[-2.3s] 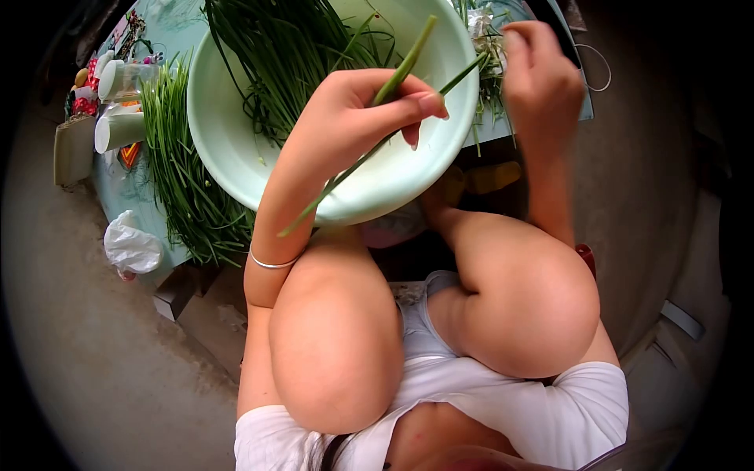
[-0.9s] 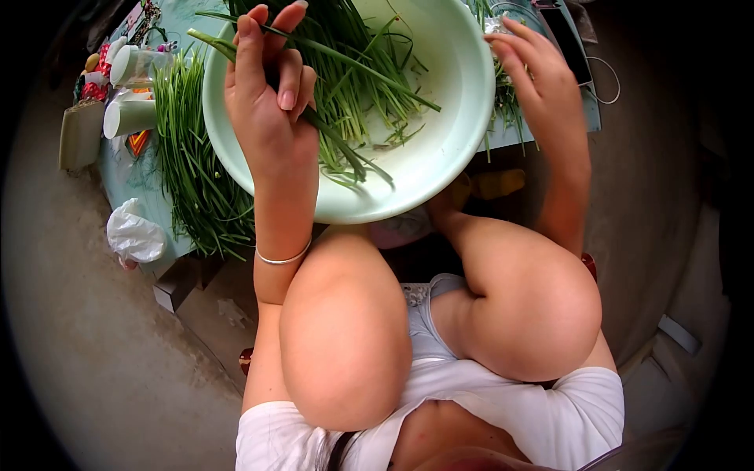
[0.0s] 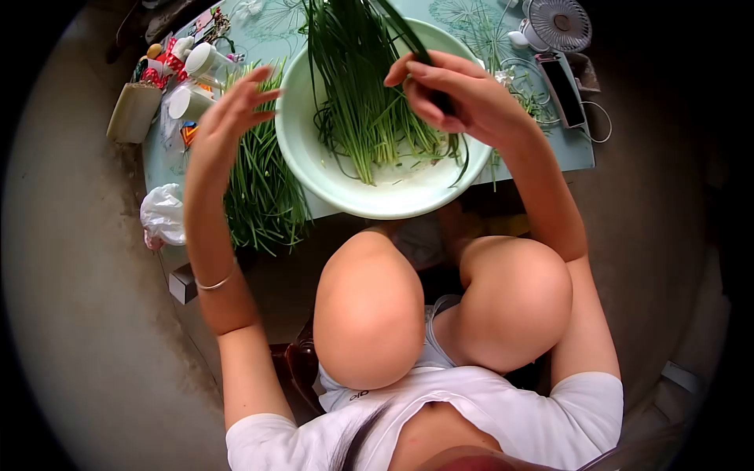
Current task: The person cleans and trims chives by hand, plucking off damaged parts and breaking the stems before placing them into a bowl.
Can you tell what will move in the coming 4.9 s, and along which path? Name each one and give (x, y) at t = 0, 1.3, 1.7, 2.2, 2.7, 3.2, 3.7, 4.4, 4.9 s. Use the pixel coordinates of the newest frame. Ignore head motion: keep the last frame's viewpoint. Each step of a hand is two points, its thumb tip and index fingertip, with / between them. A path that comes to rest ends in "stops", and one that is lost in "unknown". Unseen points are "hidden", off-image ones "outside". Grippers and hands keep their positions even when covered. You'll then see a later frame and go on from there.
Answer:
chive stalk with long green leaves: (417, 53) (390, 81) (388, 81) (392, 83) (391, 84) (385, 80) (381, 80) (388, 80) (393, 82)
left hand: (245, 88)/(264, 73) (399, 79)/(419, 85) (388, 72)/(410, 76) (389, 72)/(411, 77) (390, 74)/(411, 79) (372, 69)/(392, 70) (368, 68)/(389, 67) (377, 69)/(399, 71) (386, 71)/(407, 74)
right hand: (415, 66)/(388, 85) (435, 98)/(411, 110) (471, 92)/(444, 99) (457, 107)/(441, 107) (455, 114)/(441, 111) (475, 121)/(460, 124) (498, 100)/(499, 83) (461, 108)/(459, 98) (467, 106)/(469, 102)

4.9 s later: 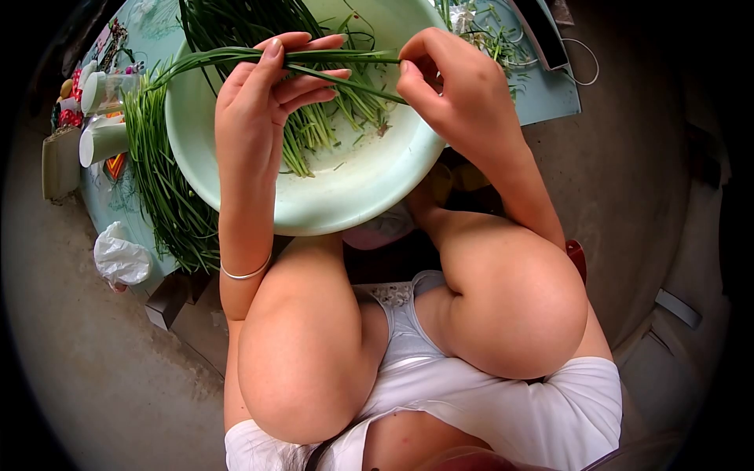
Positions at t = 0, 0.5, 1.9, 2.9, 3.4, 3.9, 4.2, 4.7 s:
chive stalk with long green leaves: (283, 58) (261, 58) (254, 60) (170, 87) (125, 201) hidden hidden hidden
chive stalk with thick pale stem: hidden hidden hidden hidden hidden hidden (280, 152) (220, 94)
left hand: (267, 45)/(306, 37) (228, 53)/(264, 34) (242, 44)/(281, 34) (139, 73)/(177, 40) (129, 207)/(142, 186) (158, 216)/(142, 206) (152, 193)/(144, 178) (161, 191)/(148, 162)
right hand: (410, 67)/(413, 59) (477, 32)/(469, 17) (372, 61)/(360, 35) (446, 61)/(425, 52) (465, 43)/(452, 29) (303, 150)/(286, 154) (286, 150)/(284, 150) (263, 128)/(245, 126)

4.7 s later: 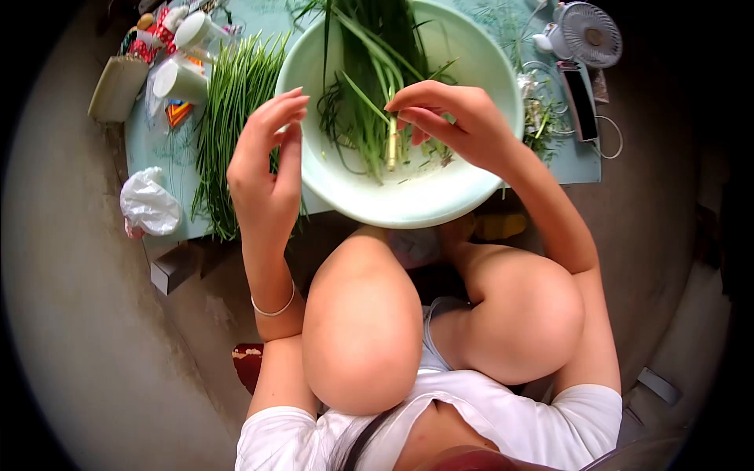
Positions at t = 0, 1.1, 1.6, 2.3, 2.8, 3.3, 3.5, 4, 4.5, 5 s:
chive stalk with thick pale stem: (384, 80) (494, 90) (500, 107) (499, 108) (500, 115) (498, 114) (496, 113) (498, 117) (501, 112) (503, 111)
left hand: (298, 129)/(303, 98) (506, 106)/(500, 92) (501, 115)/(502, 104) (505, 116)/(504, 105) (507, 122)/(506, 112) (503, 120)/(503, 110) (501, 119)/(500, 109) (502, 123)/(500, 114) (506, 117)/(503, 116) (504, 109)/(506, 117)
right hand: (408, 119)/(394, 112) (539, 87)/(528, 82) (553, 103)/(539, 102) (529, 118)/(518, 103) (535, 107)/(516, 101) (532, 108)/(512, 101) (535, 107)/(514, 100) (542, 104)/(522, 104) (575, 99)/(561, 97) (579, 97)/(578, 95)

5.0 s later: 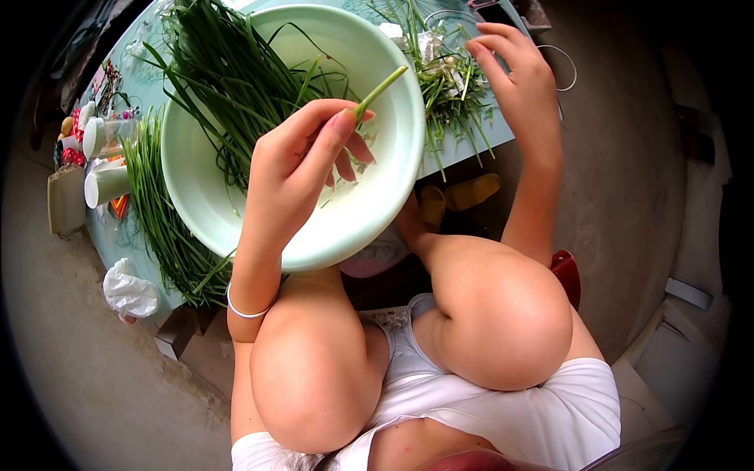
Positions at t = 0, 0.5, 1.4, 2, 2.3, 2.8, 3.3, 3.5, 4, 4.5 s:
chive stalk with thick pale stem: (350, 117) (359, 124) (355, 130) (361, 134) (357, 134) (365, 132) (367, 130) (368, 133) (361, 142) (361, 129)
left hand: (345, 117)/(363, 119) (352, 121)/(371, 126) (349, 119)/(369, 132) (356, 126)/(372, 148) (353, 120)/(374, 146) (364, 127)/(377, 139) (367, 132)/(374, 130) (364, 127)/(373, 134) (362, 126)/(383, 144) (366, 129)/(370, 128)
right hand: (473, 39)/(477, 36) (390, 106)/(384, 101) (385, 113)/(374, 117) (417, 82)/(399, 89) (398, 102)/(381, 102) (394, 107)/(393, 112) (402, 111)/(404, 118) (402, 116)/(402, 121) (409, 112)/(406, 121) (474, 48)/(464, 28)

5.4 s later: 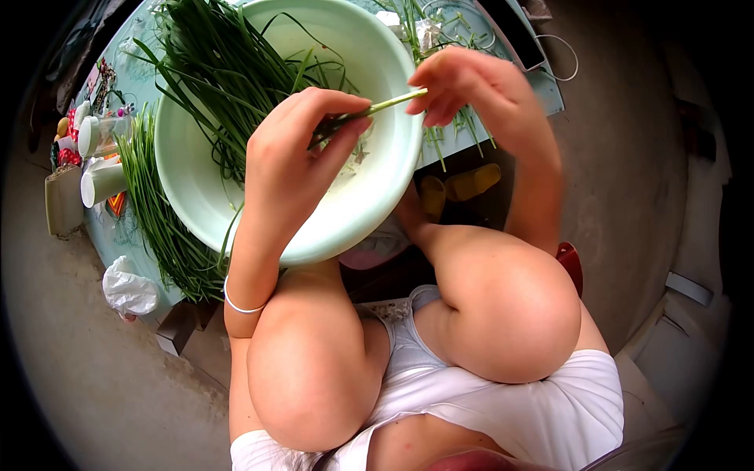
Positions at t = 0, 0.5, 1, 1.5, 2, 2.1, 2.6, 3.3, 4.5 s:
chive stalk with thick pale stem: (349, 117) (347, 121) (354, 126) (353, 119) (356, 122) (355, 121) (351, 118) (354, 117) (367, 124)
left hand: (362, 122)/(359, 108) (360, 125)/(359, 111) (364, 130)/(367, 114) (364, 128)/(362, 112) (363, 129)/(360, 113) (364, 128)/(361, 113) (359, 124)/(357, 108) (361, 122)/(360, 110) (366, 123)/(370, 122)
right hand: (435, 78)/(416, 75) (401, 101)/(395, 115) (423, 101)/(402, 110) (439, 81)/(410, 87) (420, 94)/(408, 90) (428, 92)/(412, 91) (419, 82)/(419, 95) (436, 73)/(433, 95) (423, 79)/(420, 96)

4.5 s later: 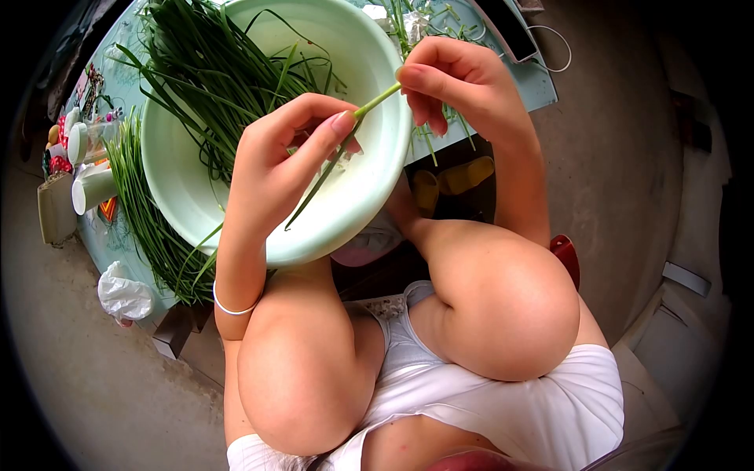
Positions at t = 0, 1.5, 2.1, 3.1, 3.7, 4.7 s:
chive stalk with thick pale stem: (350, 120) (337, 114) (333, 112) (305, 82) (277, 76) (224, 82)
left hand: (349, 119)/(354, 119) (333, 109)/(347, 110) (328, 104)/(344, 107) (292, 86)/(315, 84) (266, 75)/(293, 71) (204, 77)/(231, 64)
right hand: (408, 72)/(405, 90) (394, 78)/(385, 83) (373, 95)/(365, 99) (383, 96)/(378, 122) (475, 29)/(466, 4) (356, 165)/(335, 164)

